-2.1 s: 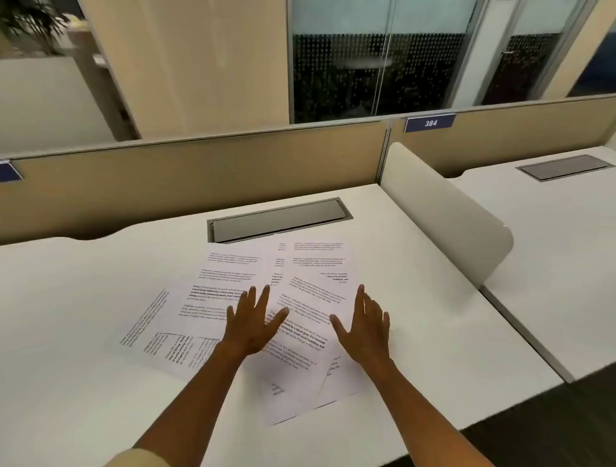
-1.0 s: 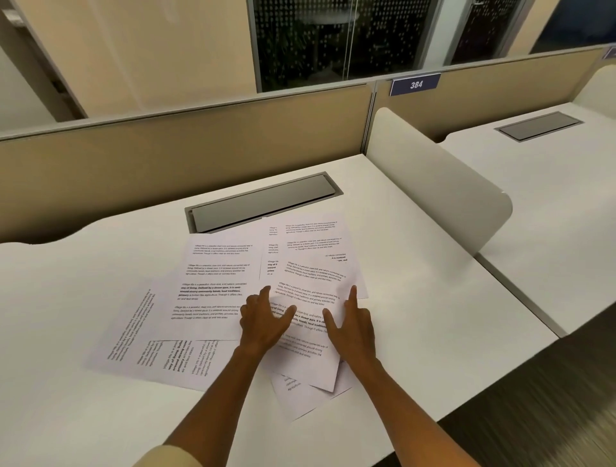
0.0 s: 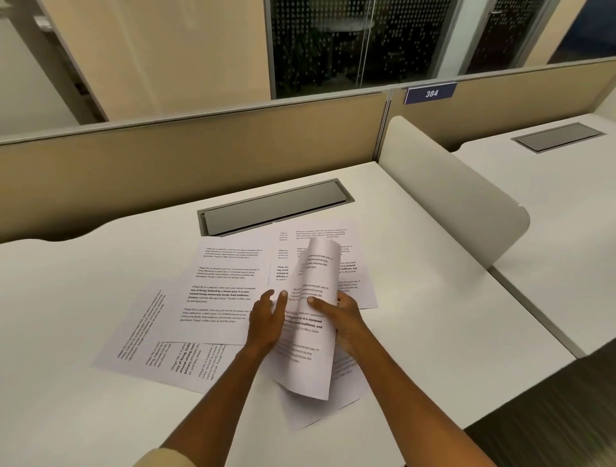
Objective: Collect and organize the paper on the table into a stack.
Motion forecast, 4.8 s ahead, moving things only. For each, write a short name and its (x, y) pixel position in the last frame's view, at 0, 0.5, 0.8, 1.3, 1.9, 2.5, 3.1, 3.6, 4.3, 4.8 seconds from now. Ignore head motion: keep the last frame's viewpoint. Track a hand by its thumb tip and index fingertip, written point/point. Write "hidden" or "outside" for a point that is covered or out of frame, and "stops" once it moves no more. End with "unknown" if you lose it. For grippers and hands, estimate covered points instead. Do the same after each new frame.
printed paper sheet (top of stack): (310, 318) (316, 325) (319, 341) (316, 343) (306, 350) (309, 328) (322, 305) (332, 278) (331, 273) (336, 268)
left hand: (285, 291)/(276, 290) (282, 308)/(274, 311) (290, 328)/(273, 322) (292, 321)/(266, 317) (284, 323)/(258, 320) (271, 307)/(268, 313) (290, 293)/(286, 292) (309, 263)/(291, 257) (313, 248)/(294, 250) (319, 250)/(299, 255)
right hand: (306, 303)/(312, 295) (327, 306)/(333, 290) (337, 321)/(349, 308) (329, 319)/(350, 306) (302, 322)/(326, 309) (311, 307)/(314, 295) (345, 286)/(352, 280) (352, 261)/(364, 261) (346, 248)/(358, 250) (346, 250)/(347, 247)

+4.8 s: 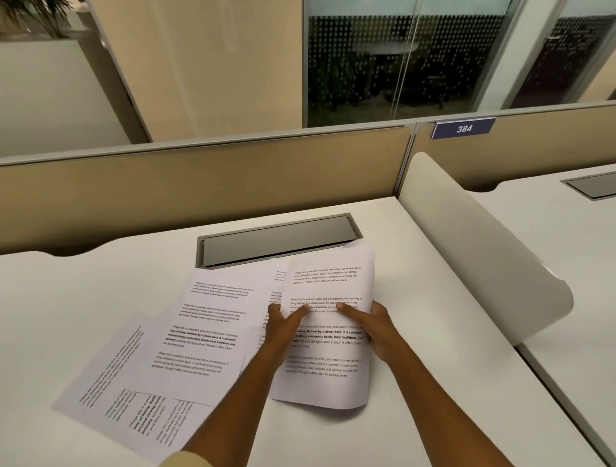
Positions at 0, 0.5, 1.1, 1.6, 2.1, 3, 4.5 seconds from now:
printed paper sheet (top of stack): (325, 327) (333, 339) (280, 381) (211, 373) (203, 357) (191, 349) (281, 335)
left hand: (308, 304)/(288, 304) (302, 304)/(299, 313) (253, 352)/(246, 337) (186, 338)/(169, 329) (182, 321)/(162, 320) (177, 310)/(153, 312) (263, 300)/(251, 295)
right hand: (336, 310)/(342, 302) (346, 320)/(341, 309) (295, 358)/(307, 346) (228, 351)/(250, 339) (226, 332)/(244, 324) (212, 329)/(236, 321) (308, 308)/(318, 305)

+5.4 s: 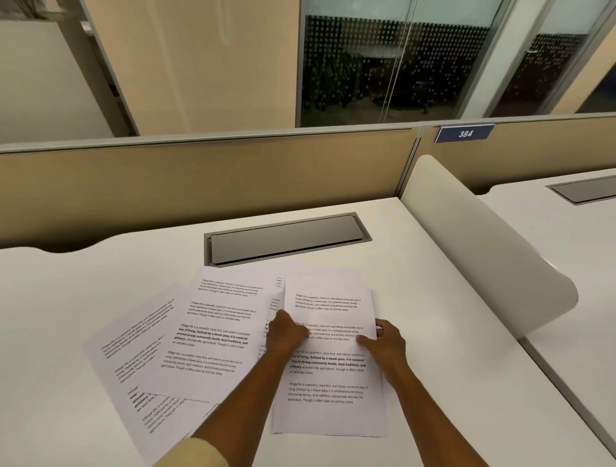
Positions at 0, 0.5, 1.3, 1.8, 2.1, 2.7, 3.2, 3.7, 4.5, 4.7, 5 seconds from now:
printed paper sheet (top of stack): (328, 349) (337, 352) (342, 347) (331, 352) (331, 357) (277, 338) (217, 362) (217, 367) (210, 368) (205, 367) (215, 356)
printed paper sheet: (214, 330) (214, 330) (214, 330) (214, 330) (214, 330) (214, 330) hidden hidden (243, 302) (240, 303) (233, 291)
left hand: (307, 330)/(288, 320) (305, 326)/(293, 321) (315, 328)/(305, 312) (305, 334)/(296, 319) (299, 340)/(293, 325) (258, 313)/(239, 300) (194, 330)/(188, 328) (197, 335)/(184, 332) (202, 336)/(190, 333) (197, 336)/(187, 329) (196, 329)/(189, 322)
right hand: (358, 340)/(367, 327) (366, 328)/(375, 327) (360, 307)/(373, 305) (349, 324)/(348, 319) (348, 328)/(350, 317) (293, 307)/(311, 290) (240, 338)/(236, 329) (234, 342)/(243, 330) (226, 331)/(232, 320) (220, 325)/(223, 317) (236, 318)/(244, 304)

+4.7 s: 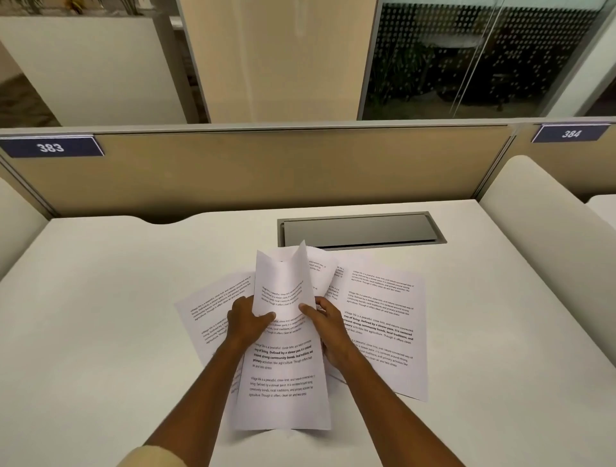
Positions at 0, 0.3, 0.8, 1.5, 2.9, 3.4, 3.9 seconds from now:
printed paper sheet (top of stack): (283, 344) (293, 335) (358, 341) (377, 355) (346, 358) (345, 360) (305, 364)
printed paper sheet: (310, 289) (305, 277) hidden hidden hidden hidden hidden
left hand: (277, 314)/(265, 306) (277, 307)/(268, 300) (330, 300)/(309, 297) (364, 316)/(339, 297) (332, 317)/(309, 318) (326, 319)/(318, 302) (272, 331)/(266, 316)
right hand: (300, 307)/(302, 300) (316, 302)/(323, 290) (391, 312)/(389, 302) (410, 327)/(412, 323) (379, 320)/(385, 328) (372, 323)/(380, 325) (325, 321)/(336, 304)

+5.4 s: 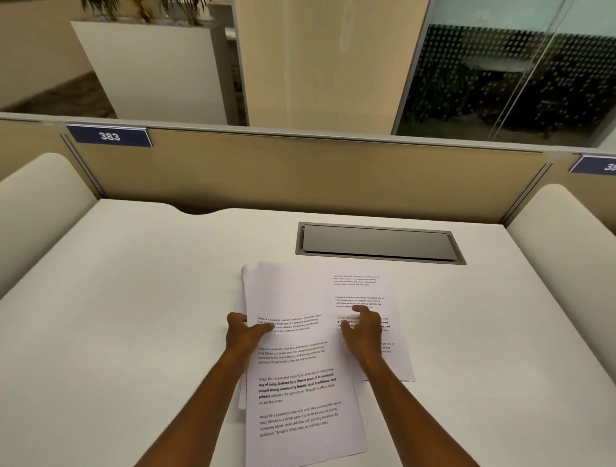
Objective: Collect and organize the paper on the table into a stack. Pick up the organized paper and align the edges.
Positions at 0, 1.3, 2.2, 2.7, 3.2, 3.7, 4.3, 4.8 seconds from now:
printed paper sheet (top of stack): (299, 366) (308, 371) (307, 376) (296, 365) (283, 346) (312, 291) (326, 268) (328, 285)
left hand: (274, 325)/(249, 321) (281, 331)/(260, 318) (285, 336)/(265, 334) (282, 324)/(264, 305) (278, 309)/(266, 290) (277, 255)/(269, 239) (291, 255)/(279, 239) (300, 286)/(288, 272)
right hand: (344, 324)/(352, 310) (333, 320)/(347, 318) (326, 335)/(345, 322) (328, 331)/(351, 317) (326, 325)/(321, 317) (345, 271)/(350, 267) (361, 263)/(366, 259) (352, 292)/(369, 279)

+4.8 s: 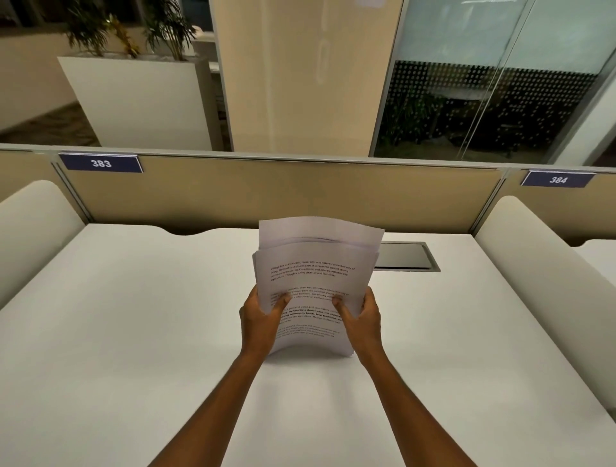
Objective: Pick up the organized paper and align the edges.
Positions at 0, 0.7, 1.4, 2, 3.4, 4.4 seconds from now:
left hand: (287, 292)/(275, 281) (289, 288)/(276, 277) (290, 280)/(279, 273) (281, 227)/(279, 251) (291, 247)/(286, 257) (285, 295)/(281, 280)
right hand: (335, 296)/(349, 284) (345, 291)/(358, 280) (347, 282)/(359, 270) (368, 233)/(369, 242) (367, 237)/(361, 256) (344, 294)/(353, 280)

